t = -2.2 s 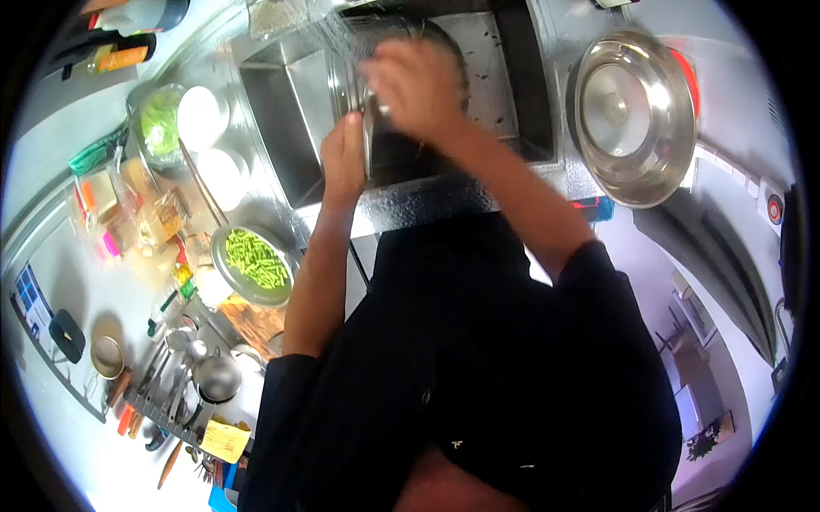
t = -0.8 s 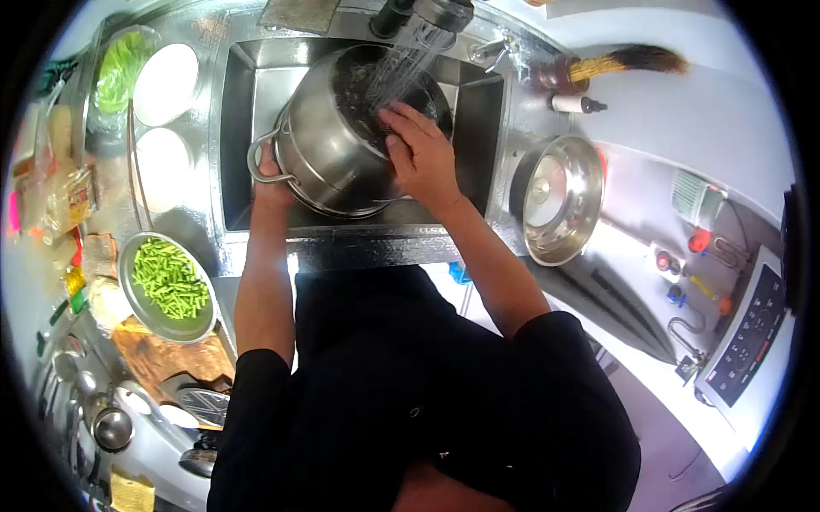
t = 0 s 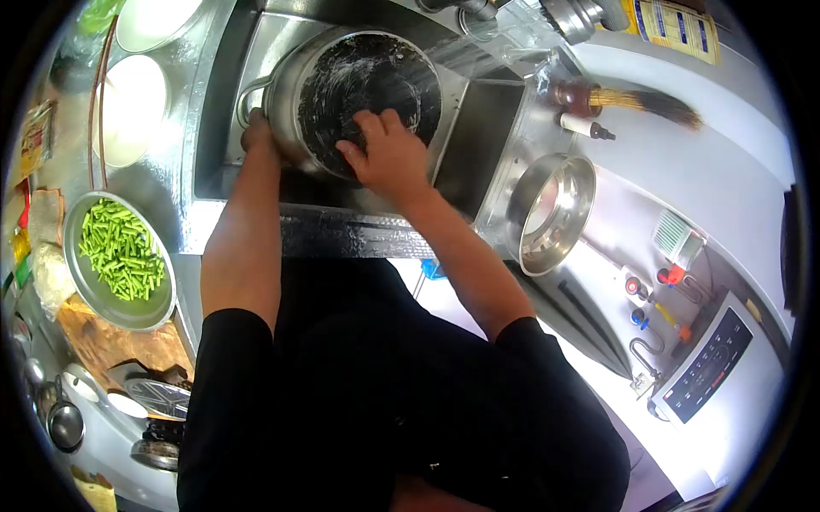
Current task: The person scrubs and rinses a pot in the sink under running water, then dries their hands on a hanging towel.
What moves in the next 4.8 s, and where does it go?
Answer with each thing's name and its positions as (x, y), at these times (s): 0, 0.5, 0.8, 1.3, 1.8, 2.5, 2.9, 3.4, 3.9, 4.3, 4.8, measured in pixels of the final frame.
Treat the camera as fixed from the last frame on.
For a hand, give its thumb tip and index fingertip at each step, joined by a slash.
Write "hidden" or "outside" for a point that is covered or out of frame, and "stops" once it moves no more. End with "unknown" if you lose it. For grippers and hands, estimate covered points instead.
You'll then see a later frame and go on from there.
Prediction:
stainless steel pot: (356, 102) (354, 103) (362, 101) (362, 104) (370, 104) (370, 105) (372, 107) (371, 109) (370, 112) stops
steel wool scrubber: (368, 128) (365, 100) (359, 121) (397, 81) (362, 110) (380, 79) (387, 114) (392, 118) (400, 114) (385, 129) (384, 64)
left hand: (255, 107)/(265, 129) (254, 110)/(254, 113) (306, 78)/(278, 67) (303, 79)/(285, 64) stops
right hand: (347, 144)/(357, 119) (351, 103)/(364, 85) (346, 134)/(359, 120) (367, 99)/(381, 98) (358, 118)/(372, 115) (371, 95)/(385, 91) (372, 113)/(389, 113) (382, 120)/(395, 121) (397, 117)/(414, 117) (375, 140)/(392, 141) (370, 73)/(387, 77)

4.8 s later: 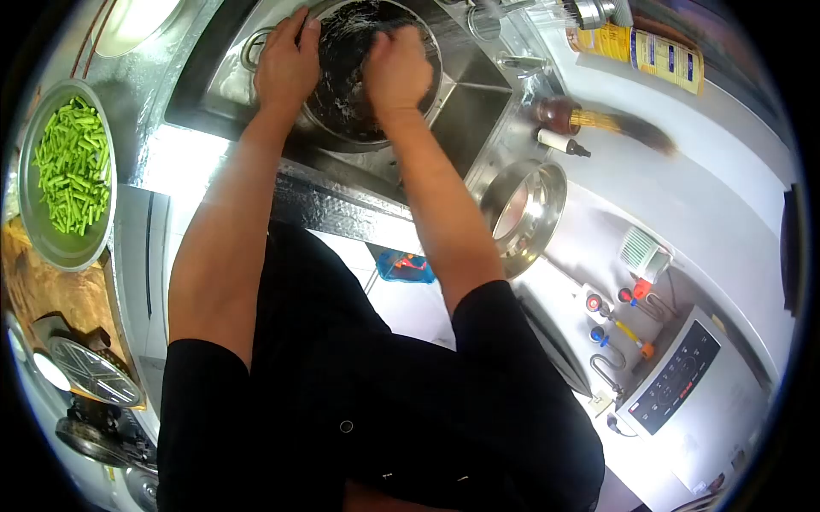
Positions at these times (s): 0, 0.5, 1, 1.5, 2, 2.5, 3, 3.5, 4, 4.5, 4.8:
stainless steel pot: (365, 74) (370, 70) (365, 70) (369, 68) (375, 67) (370, 64) (363, 63) (361, 56) (366, 67) (375, 73) (376, 76)
steel wool scrubber: (395, 31) (426, 86) (435, 57) (441, 40) (432, 32) (380, 11) (361, 3) (380, 23) (346, 36) (406, 46) (381, 37)
left hand: (317, 21)/(305, 7) (316, 21)/(309, 5) (313, 24)/(306, 10) (318, 23)/(312, 10) (324, 23)/(316, 9) (329, 19)/(323, 3) (326, 30)/(321, 16) stops
right hand: (379, 35)/(393, 44) (419, 86)/(428, 94) (427, 65)/(437, 78) (436, 40)/(448, 50) (424, 25)/(439, 33) (373, 18)/(387, 26) (351, 9)/(367, 15) (365, 23)/(380, 28) (356, 40)/(372, 47) (401, 43)/(408, 49) (383, 39)/(391, 45)

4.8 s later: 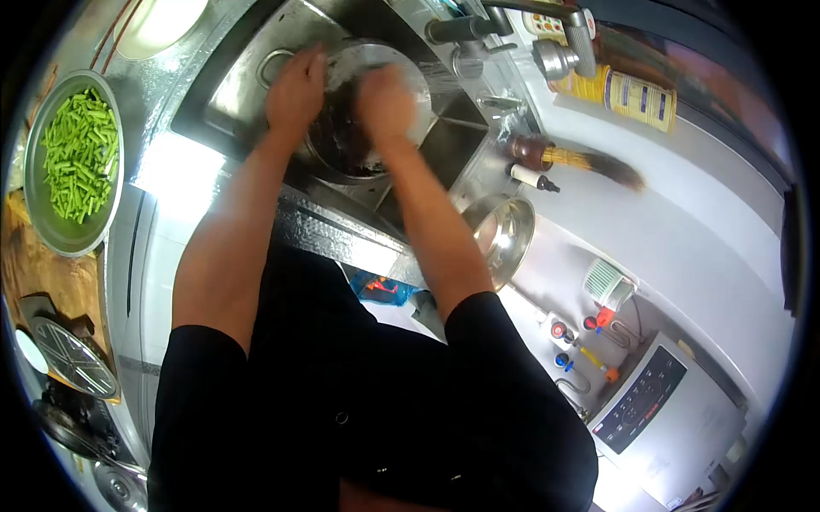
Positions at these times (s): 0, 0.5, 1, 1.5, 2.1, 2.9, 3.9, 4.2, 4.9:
steel wool scrubber: (372, 74) (422, 90) (385, 108) (368, 82) (366, 83) (332, 90) (349, 53) (360, 44) (441, 93)
left hand: (320, 60)/(318, 48) (321, 56)/(315, 45) (323, 56)/(318, 47) (325, 63)/(318, 52) (339, 110)/(303, 77) (344, 147)/(286, 86) (345, 148)/(293, 83) (345, 147)/(293, 84) (349, 145)/(303, 82)
right hand: (373, 76)/(380, 82) (406, 87)/(413, 96) (381, 109)/(394, 114) (367, 95)/(382, 100) (355, 93)/(370, 93) (342, 100)/(353, 99) (331, 73)/(344, 73) (341, 60)/(359, 61) (438, 89)/(443, 95)

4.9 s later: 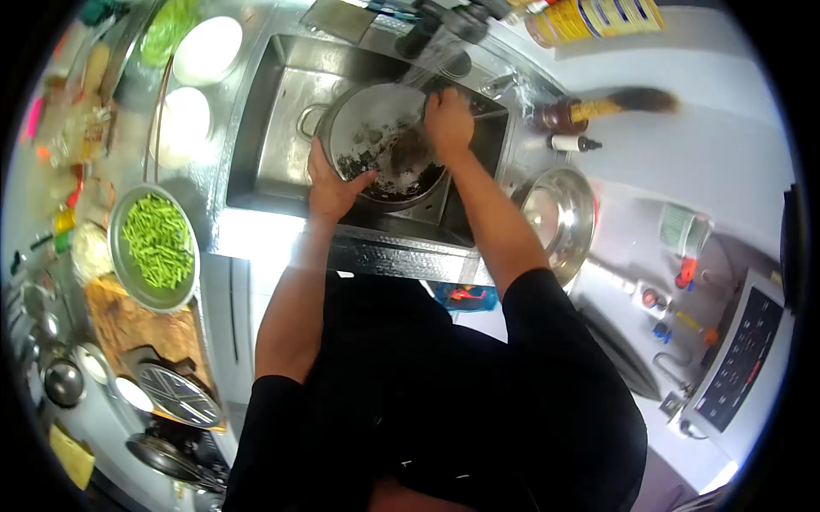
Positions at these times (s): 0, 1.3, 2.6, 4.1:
stainless steel pot: (384, 145) (393, 143) (346, 127) (342, 130)
steel wool scrubber: (436, 99) (457, 155) (398, 139) (385, 146)
left hand: (372, 175)/(313, 138) (386, 106)/(381, 76) (336, 116)/(331, 79) (331, 112)/(328, 76)
right hand: (430, 97)/(439, 100) (454, 151)/(465, 155) (389, 135)/(399, 142) (380, 139)/(391, 144)

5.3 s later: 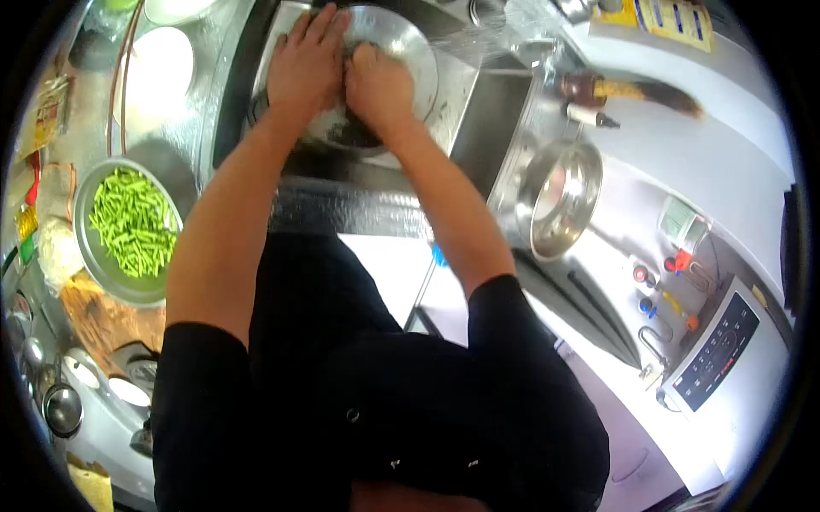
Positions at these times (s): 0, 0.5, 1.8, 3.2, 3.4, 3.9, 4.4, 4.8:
stainless steel pot: (361, 81) (361, 80) (358, 81) (368, 87) (372, 88) stops
steel wool scrubber: (352, 58) (385, 77) (353, 46) (406, 120) (337, 106) (418, 128) (362, 119) (429, 109)
right hand: (352, 68)/(359, 62) (384, 87)/(390, 84) (352, 50)/(361, 42) (391, 127)/(398, 135) (323, 120)/(328, 123) (410, 140)/(412, 142) (372, 132)/(371, 137) (414, 116)/(421, 123)

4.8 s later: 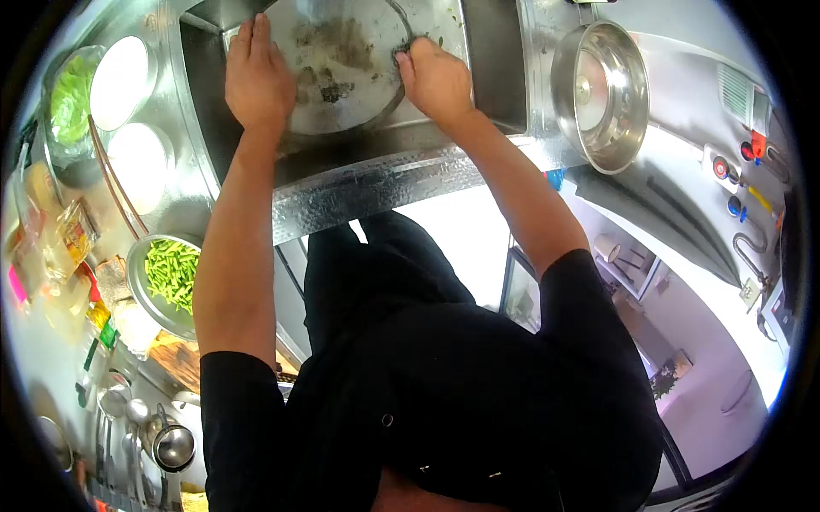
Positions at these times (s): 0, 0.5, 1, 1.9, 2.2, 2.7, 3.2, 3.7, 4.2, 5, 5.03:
stainless steel pot: (336, 67) (333, 61) (331, 60) (319, 60) (318, 64) (305, 68) stops
steel wool scrubber: (404, 52) (406, 40) (400, 53) (310, 97) (303, 82) (326, 75) (324, 86) (327, 86) (321, 66) (318, 42) (319, 61)
left hand: (271, 41)/(265, 15) (272, 43)/(265, 17) (264, 40)/(257, 14) (265, 44)/(257, 17) (265, 49)/(256, 21) (259, 47)/(252, 20) stops
right hand: (391, 68)/(403, 70) (396, 49)/(413, 48) (391, 43)/(406, 44) (318, 104)/(333, 105) (298, 104)/(311, 98) (320, 85)/(333, 75) (328, 91)/(338, 89) (328, 97)/(337, 92) (322, 78)/(331, 68) (331, 69)/(343, 62) (327, 77)/(338, 70)

